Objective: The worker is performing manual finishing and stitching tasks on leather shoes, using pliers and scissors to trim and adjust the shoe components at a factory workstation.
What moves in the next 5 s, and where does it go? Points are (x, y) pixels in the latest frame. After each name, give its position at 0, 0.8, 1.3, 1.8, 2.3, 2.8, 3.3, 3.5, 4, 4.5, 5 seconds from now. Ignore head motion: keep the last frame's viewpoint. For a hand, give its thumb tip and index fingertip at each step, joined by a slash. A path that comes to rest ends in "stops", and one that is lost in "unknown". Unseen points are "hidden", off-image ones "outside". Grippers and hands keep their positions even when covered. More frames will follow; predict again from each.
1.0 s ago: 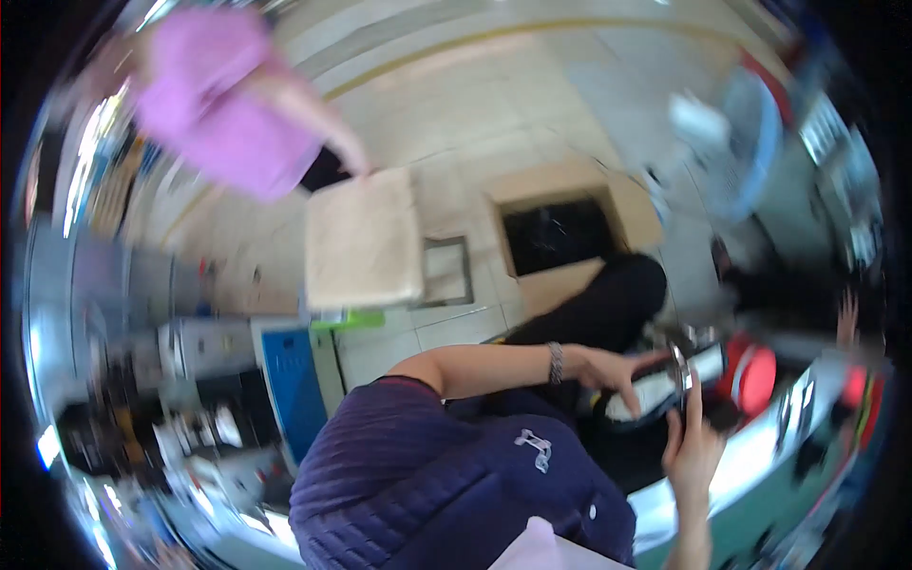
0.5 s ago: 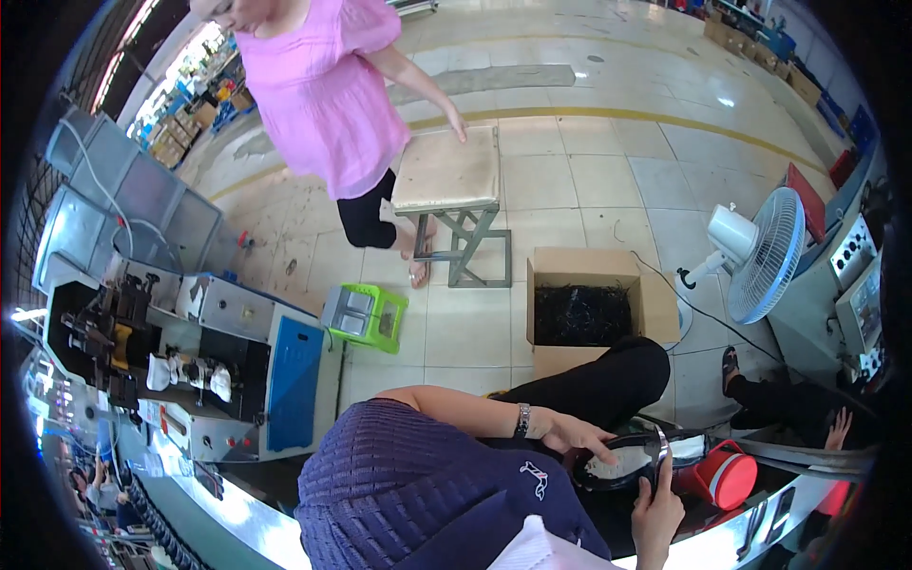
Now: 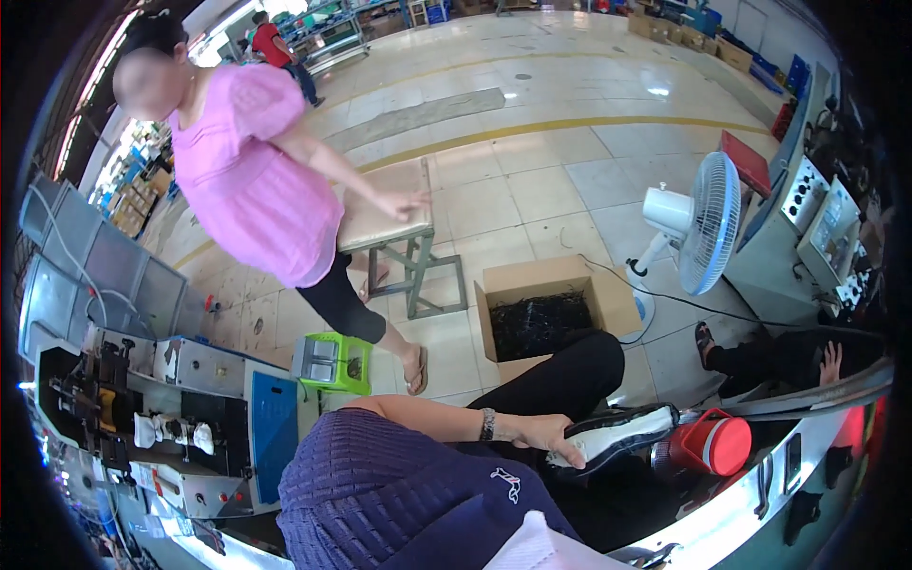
black leather shoe with white insole: (616, 437) (677, 509) outside stops
black leather shoe with white insole: (802, 513) (802, 513) (802, 513) (802, 513) (791, 535) outside (675, 476) (651, 440) (605, 436) (622, 454) (624, 457)
green-handled pliers: (648, 557) (631, 567) (631, 567) (631, 567) (631, 567) (631, 567) (631, 567) (652, 561) (674, 561) (658, 469) (658, 467)
left hand: (579, 470)/(584, 455) (599, 526)/(614, 499) (589, 459)/(586, 448) (545, 454)/(552, 443) (571, 460)/(578, 449) (647, 560)/(715, 524) (605, 507)/(678, 443) (583, 477)/(642, 413) (626, 415)/(616, 417) (658, 418)/(666, 408) (663, 422)/(671, 410)
right hand: (640, 554)/(670, 551) (661, 550)/(693, 547) outside (789, 507)/(799, 514) (794, 539)/(792, 542) outside (704, 523)/(718, 516) (642, 559)/(663, 563) (668, 560)/(681, 556) (663, 462)/(668, 443) (652, 468)/(673, 449)

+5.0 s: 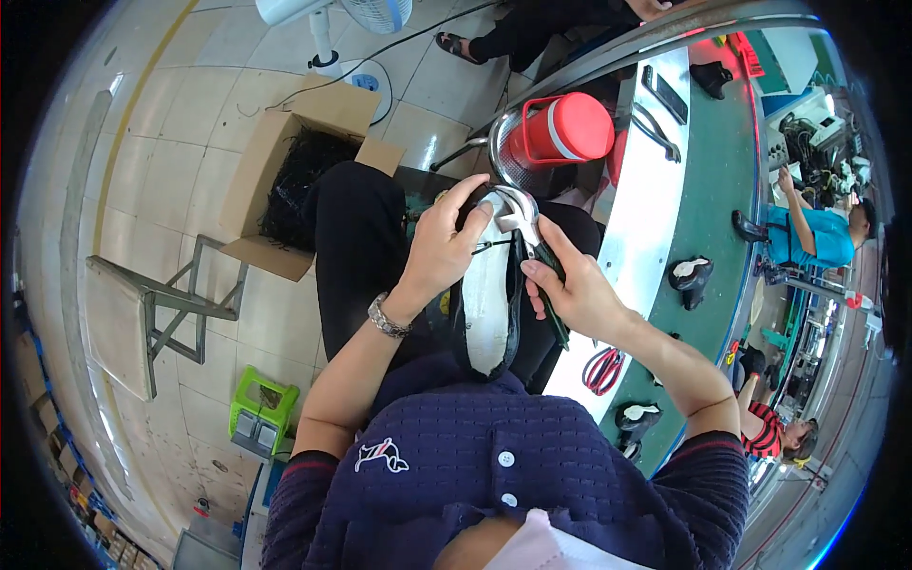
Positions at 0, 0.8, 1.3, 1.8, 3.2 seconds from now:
black leather shoe with white insole: (487, 285) (487, 282) (493, 282) (507, 285) (497, 283)
green-handled pliers: (533, 252) (566, 191) (522, 212) (606, 254) (621, 317)
red-handled scissors: (606, 366) (606, 366) (606, 366) (606, 366) (552, 348)
left hand: (488, 208)/(483, 180) (452, 224)/(482, 198) (453, 218)/(475, 200) (447, 220)/(485, 181) (501, 270)/(457, 207)
right hand: (528, 267)/(529, 218) (553, 237)/(571, 168) (533, 238)/(530, 174) (589, 273)/(614, 241) (564, 311)/(533, 349)

